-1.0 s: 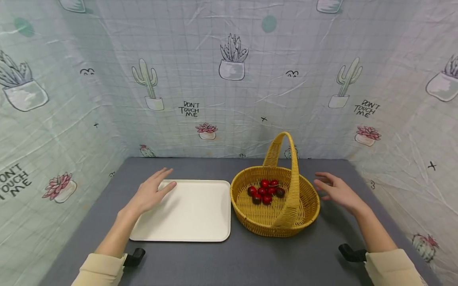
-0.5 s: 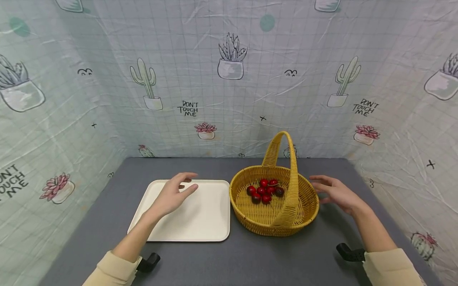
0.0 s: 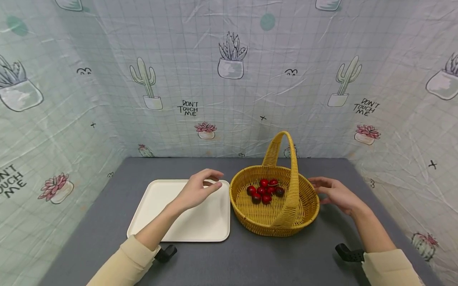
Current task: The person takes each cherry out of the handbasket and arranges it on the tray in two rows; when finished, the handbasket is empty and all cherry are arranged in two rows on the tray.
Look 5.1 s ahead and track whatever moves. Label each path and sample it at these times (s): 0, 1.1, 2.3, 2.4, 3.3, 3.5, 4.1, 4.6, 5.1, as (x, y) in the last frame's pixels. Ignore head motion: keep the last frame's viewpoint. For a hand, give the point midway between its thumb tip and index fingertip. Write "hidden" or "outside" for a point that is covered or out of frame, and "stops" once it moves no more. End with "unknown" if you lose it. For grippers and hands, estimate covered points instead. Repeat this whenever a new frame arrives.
red cherry: (251, 191) (251, 191) (255, 192) (255, 192) (257, 191) (257, 191) (256, 191) (247, 192) (234, 190)
left hand: (221, 181) (254, 183) (252, 188) (252, 188) (256, 192) (256, 192) (256, 193) (249, 193) (234, 192)

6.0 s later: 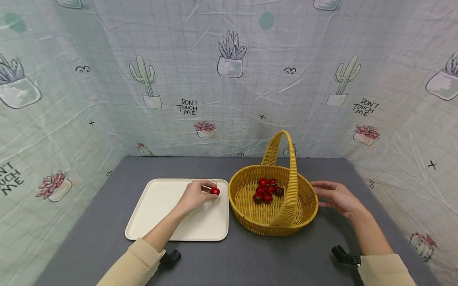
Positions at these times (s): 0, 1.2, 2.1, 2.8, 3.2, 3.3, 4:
left hand: (216, 193) (213, 194) (227, 181) (252, 191) (259, 192) stops

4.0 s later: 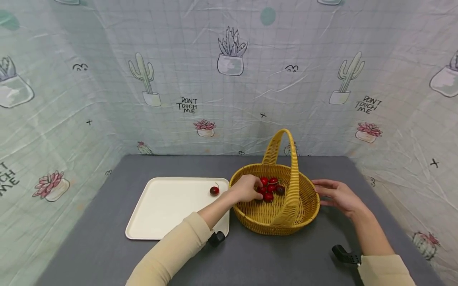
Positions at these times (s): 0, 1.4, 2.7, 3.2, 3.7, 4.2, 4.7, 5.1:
red cherry: (259, 198) (261, 198) (249, 192) (240, 192) (225, 189) (207, 185) (199, 185) (197, 188)
left hand: (262, 193) (263, 201) (251, 194) (241, 193) (225, 190) (206, 186) (199, 186) (197, 189)

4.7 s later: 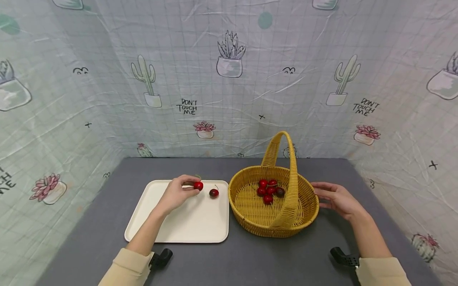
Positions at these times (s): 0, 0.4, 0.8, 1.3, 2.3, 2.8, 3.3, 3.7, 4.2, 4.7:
left hand: (198, 187) (197, 190) (197, 192) (197, 194) (194, 193) (195, 189) (211, 180) (228, 176) (246, 181) (257, 184)

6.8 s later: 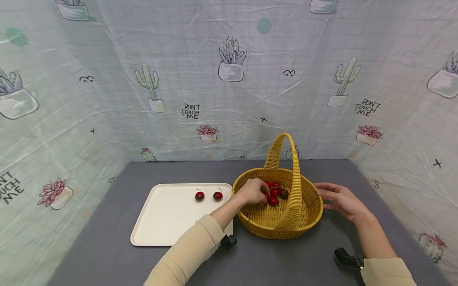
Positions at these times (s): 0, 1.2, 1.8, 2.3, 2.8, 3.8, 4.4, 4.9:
red cherry: (266, 195) (258, 191) (246, 189) (234, 186) (221, 184) (190, 181) (181, 181) (177, 188)
left hand: (266, 198) (260, 192) (248, 191) (236, 188) (222, 185) (191, 183) (181, 182) (176, 189)

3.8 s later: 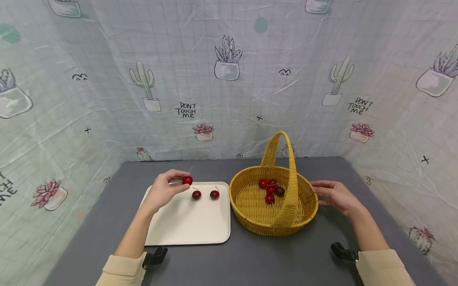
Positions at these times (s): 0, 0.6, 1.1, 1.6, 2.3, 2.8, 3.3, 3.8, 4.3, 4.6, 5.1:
red cherry: (188, 180) (178, 181) (174, 188) (172, 193) (173, 191) (174, 190) (174, 190) (174, 191) (174, 191) (171, 190) (170, 192)
left hand: (188, 182) (178, 182) (173, 188) (172, 194) (173, 192) (174, 192) (173, 191) (174, 191) (174, 192) (170, 191) (169, 192)

